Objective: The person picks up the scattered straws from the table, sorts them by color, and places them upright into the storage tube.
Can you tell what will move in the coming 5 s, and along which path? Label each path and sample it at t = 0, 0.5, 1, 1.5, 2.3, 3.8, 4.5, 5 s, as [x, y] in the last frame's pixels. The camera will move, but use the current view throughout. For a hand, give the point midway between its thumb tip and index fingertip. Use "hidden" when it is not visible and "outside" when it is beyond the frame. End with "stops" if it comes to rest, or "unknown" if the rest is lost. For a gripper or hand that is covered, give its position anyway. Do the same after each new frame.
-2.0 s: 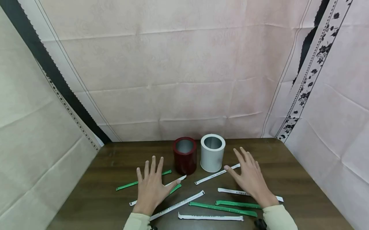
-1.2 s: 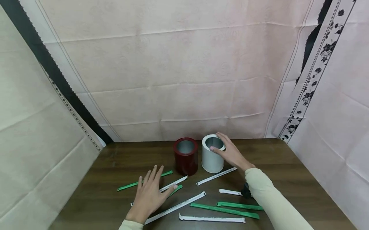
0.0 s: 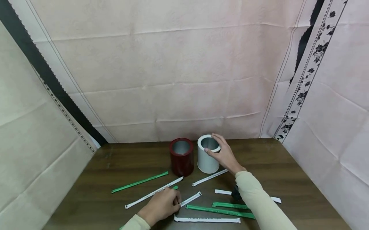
white wrapped straw: [174, 208] [180, 165] [203, 125] [210, 141] stops
white wrapped straw: [155, 193] [155, 193] [155, 193] [155, 193] [157, 191] [216, 142] stops
white wrapped straw: [213, 176] [213, 176] [213, 176] [213, 176] [213, 176] [213, 176] [211, 178] [192, 184]
left hand: [178, 205] [184, 159] [201, 119] [208, 135] [164, 186] [210, 139] [206, 182] [176, 191]

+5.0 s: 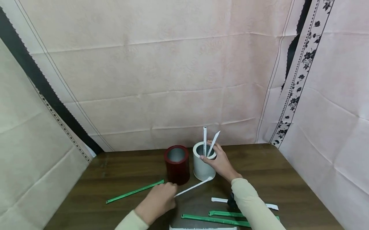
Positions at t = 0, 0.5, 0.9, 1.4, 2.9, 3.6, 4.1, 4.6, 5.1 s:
white wrapped straw: [187, 190] [196, 156] [202, 133] [203, 144] [203, 144] hidden hidden hidden hidden
white wrapped straw: [226, 201] [226, 201] [226, 201] [226, 201] hidden [192, 139] [193, 144] stops
white wrapped straw: [203, 229] [203, 229] [203, 229] [203, 229] [203, 229] [203, 229] [203, 229] [205, 228] [194, 199]

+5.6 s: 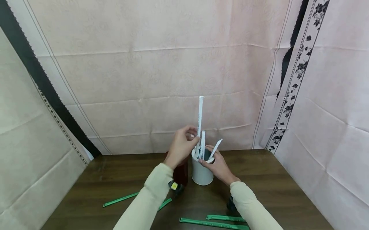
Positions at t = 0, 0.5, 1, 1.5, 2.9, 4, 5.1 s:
white wrapped straw: [199, 127] [205, 144] stops
green wrapped straw: [233, 218] [233, 218] [233, 218] [233, 218] [230, 209] [175, 133] [176, 159]
left hand: [197, 136] [199, 145] [187, 144] [178, 154] stops
right hand: [200, 154] [200, 153] [201, 152] [201, 153] [242, 211] [178, 141] [216, 206]

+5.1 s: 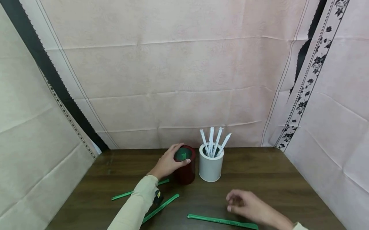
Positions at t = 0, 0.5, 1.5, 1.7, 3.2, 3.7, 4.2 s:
green wrapped straw: [223, 221] [222, 222] [192, 129] [185, 129] [182, 147] stops
green wrapped straw: hidden hidden hidden hidden hidden [195, 225] [203, 132]
right hand: [225, 205] [223, 225] [190, 133] [184, 132] unknown

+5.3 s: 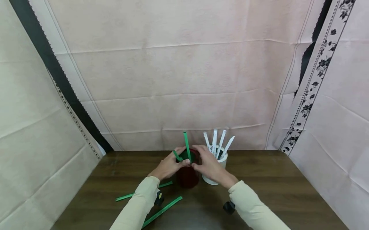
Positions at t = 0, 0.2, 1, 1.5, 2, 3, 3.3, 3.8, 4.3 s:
green wrapped straw: [158, 214] [158, 214] [158, 214] [153, 213] [160, 143] [179, 150] stops
green wrapped straw: [133, 195] [133, 195] [133, 195] [133, 195] [133, 195] [133, 195] [133, 195] [148, 191] hidden
left hand: [187, 153] [184, 152] [157, 209] [154, 214] [159, 148] [169, 143] [147, 168] [146, 192] unknown
right hand: [191, 154] [183, 156] stops

